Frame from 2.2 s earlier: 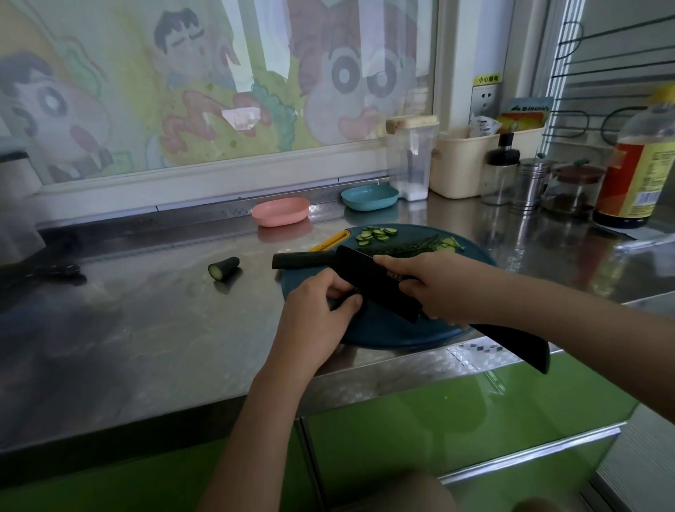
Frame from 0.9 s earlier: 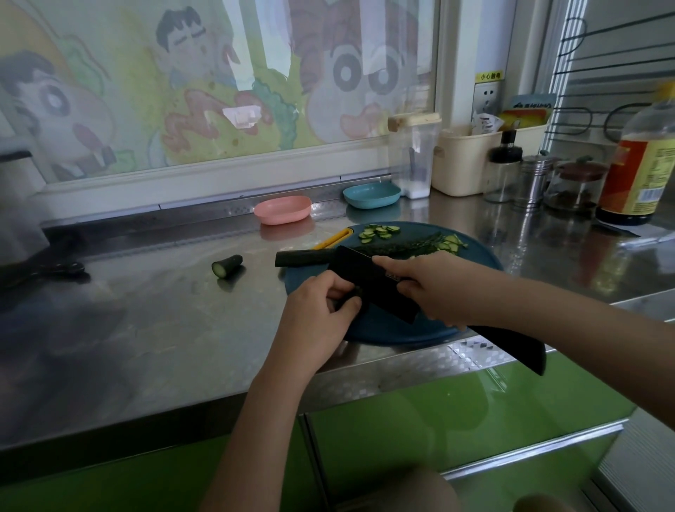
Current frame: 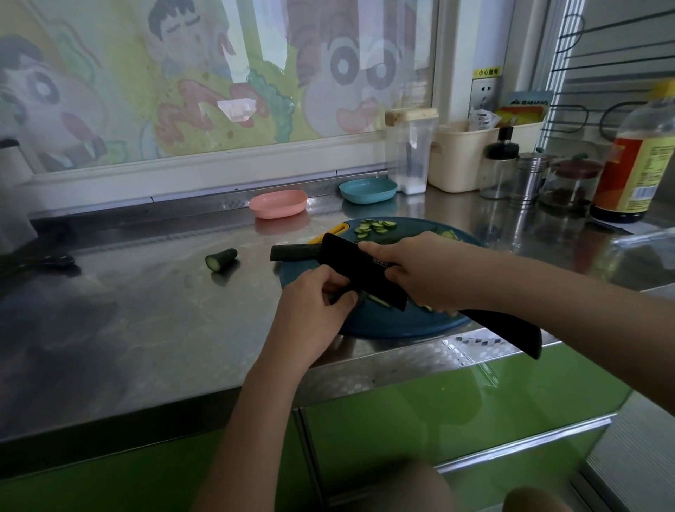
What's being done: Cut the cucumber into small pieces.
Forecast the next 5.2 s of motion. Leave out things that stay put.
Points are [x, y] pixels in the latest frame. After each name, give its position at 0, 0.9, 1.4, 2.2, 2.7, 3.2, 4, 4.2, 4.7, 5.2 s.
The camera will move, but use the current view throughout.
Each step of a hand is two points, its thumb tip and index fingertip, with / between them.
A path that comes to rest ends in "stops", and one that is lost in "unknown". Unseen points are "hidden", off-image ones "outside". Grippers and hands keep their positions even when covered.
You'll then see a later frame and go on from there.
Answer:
black kitchen knife: [378, 278] [383, 277] [366, 284] [379, 280] [363, 286] [373, 294] [376, 282] [370, 280] [375, 287] [371, 280]
short halved cucumber piece: [344, 295] [341, 293] [337, 294] [342, 296] [335, 298] stops
left hand: [352, 289]/[354, 280] [353, 288]/[352, 281] [353, 289]/[348, 279] [346, 294]/[346, 292] [345, 293]/[347, 288] [348, 299]/[345, 288] [349, 300]/[345, 291] [350, 300]/[345, 291] [349, 299]/[346, 292] [349, 300]/[341, 290]
right hand: [400, 270]/[353, 230] [393, 265]/[359, 236] [376, 269]/[345, 241] [390, 267]/[355, 238] [388, 280]/[346, 237] [386, 278]/[356, 244] [387, 267]/[351, 240] [380, 264]/[346, 236] [385, 271]/[356, 242] [382, 266]/[349, 237]

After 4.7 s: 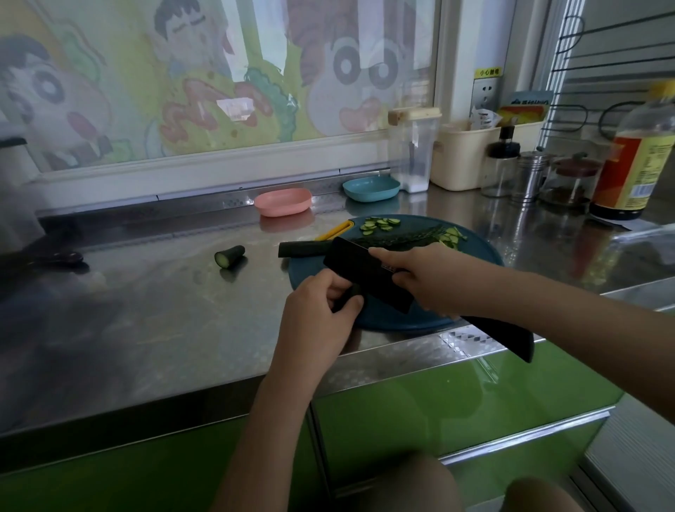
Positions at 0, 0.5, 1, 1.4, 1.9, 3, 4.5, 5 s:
black kitchen knife: [383, 282] [380, 275] [372, 275] [369, 284] [377, 276] [373, 286] stops
right hand: [393, 266]/[364, 239] [391, 261]/[358, 233] [382, 260]/[347, 229] [379, 268]/[349, 234] [390, 262]/[356, 233] [380, 271]/[351, 240] [390, 267]/[358, 237] [386, 264]/[348, 235]

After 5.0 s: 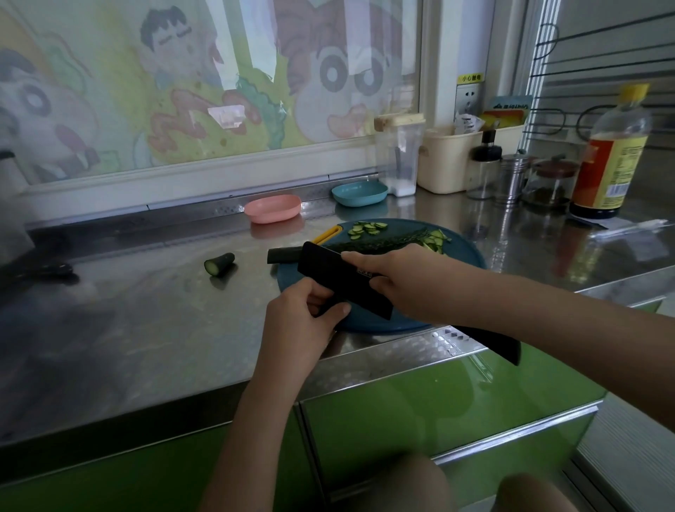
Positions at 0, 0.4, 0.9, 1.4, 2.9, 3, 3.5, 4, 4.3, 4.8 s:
black kitchen knife: [362, 287] [351, 286] [367, 287] [354, 285] [359, 277] [358, 282] [354, 288] [344, 290] [361, 280] [354, 286]
right hand: [369, 268]/[333, 241] [361, 274]/[322, 241] [373, 274]/[343, 248] [362, 269]/[328, 239] [369, 260]/[333, 234] [367, 264]/[329, 238] [363, 272]/[327, 242] [352, 278]/[319, 249] [371, 266]/[336, 240] [363, 270]/[327, 245]

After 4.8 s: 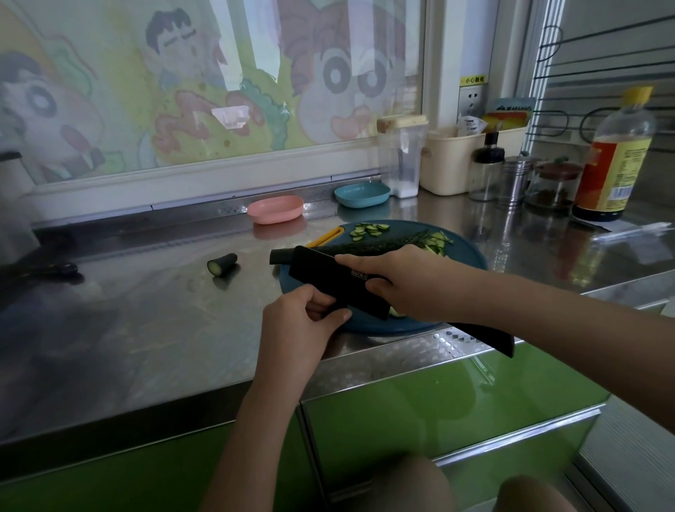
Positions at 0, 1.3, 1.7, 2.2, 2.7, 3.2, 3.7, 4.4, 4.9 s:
black kitchen knife: [355, 287] [361, 289] [361, 290] [359, 291] [345, 293] [363, 289] [358, 289] [341, 295] [367, 288]
right hand: [364, 272]/[329, 246] [370, 274]/[334, 248] [368, 273]/[332, 248] [367, 276]/[332, 248] [351, 279]/[317, 253] [372, 276]/[337, 253] [369, 277]/[333, 251] [350, 280]/[317, 253] [376, 274]/[342, 250]

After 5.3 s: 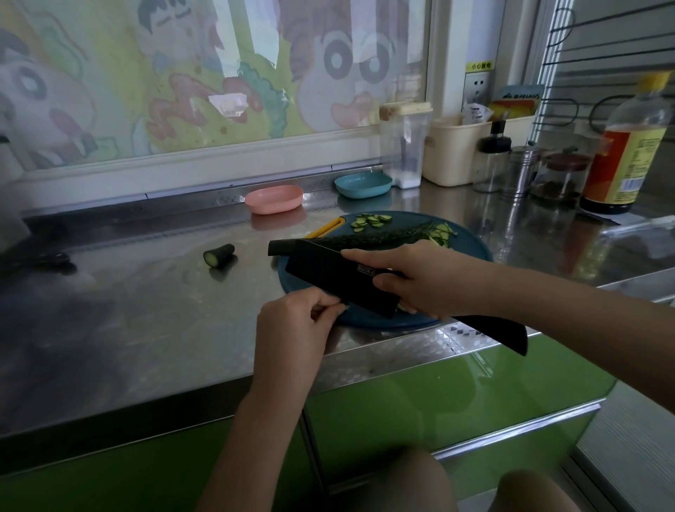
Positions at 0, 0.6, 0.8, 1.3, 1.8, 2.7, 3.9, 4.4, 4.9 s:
black kitchen knife: [361, 284] [354, 285] [347, 285] [349, 291] [381, 223] [420, 216] [434, 281] [401, 257] [403, 250]
long cucumber half: [354, 241] [354, 241] [354, 241] [354, 241] [354, 241] [354, 241] [367, 213] [309, 241] [302, 241]
pile of cucumber slices: [438, 235] [438, 235] [438, 235] [438, 235] [438, 235] [438, 235] [419, 233] [392, 229] [389, 219]
left hand: [342, 308]/[342, 300] [343, 309]/[341, 298] [341, 309]/[340, 299] [341, 305]/[339, 297] [327, 250]/[330, 221] [417, 262]/[398, 207] [359, 222]/[357, 216] [321, 211]/[329, 230] [314, 210]/[323, 226]
right hand: [374, 269]/[335, 243] [365, 272]/[328, 242] [358, 270]/[321, 242] [358, 276]/[323, 246] [395, 232]/[391, 204] [438, 196]/[426, 181] [463, 262]/[476, 267] [424, 245]/[436, 244] [428, 236]/[447, 242]

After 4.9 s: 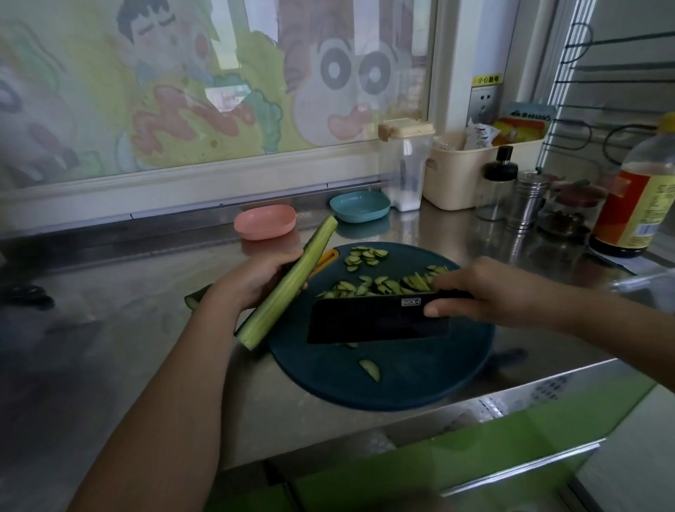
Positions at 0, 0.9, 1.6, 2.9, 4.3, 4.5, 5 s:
black kitchen knife: [397, 317] [431, 243] [406, 272] [402, 264] [463, 195] [461, 209] [400, 255]
long cucumber half: [290, 284] [286, 284] [279, 283] [279, 283] [347, 268] [394, 322] [395, 326]
pile of cucumber slices: [382, 286] [386, 293] [361, 294] [369, 292] stops
left hand: [303, 252]/[313, 268] [302, 247]/[314, 265] [292, 245]/[308, 263] [291, 245]/[306, 262] [360, 271]/[359, 270] [397, 330]/[392, 314] [423, 286]/[375, 203]
right hand: [424, 307]/[446, 307] [447, 242]/[461, 248] [424, 304]/[421, 258] [414, 268]/[419, 266] [485, 186]/[495, 219] [482, 196]/[497, 224] [413, 244]/[424, 268]

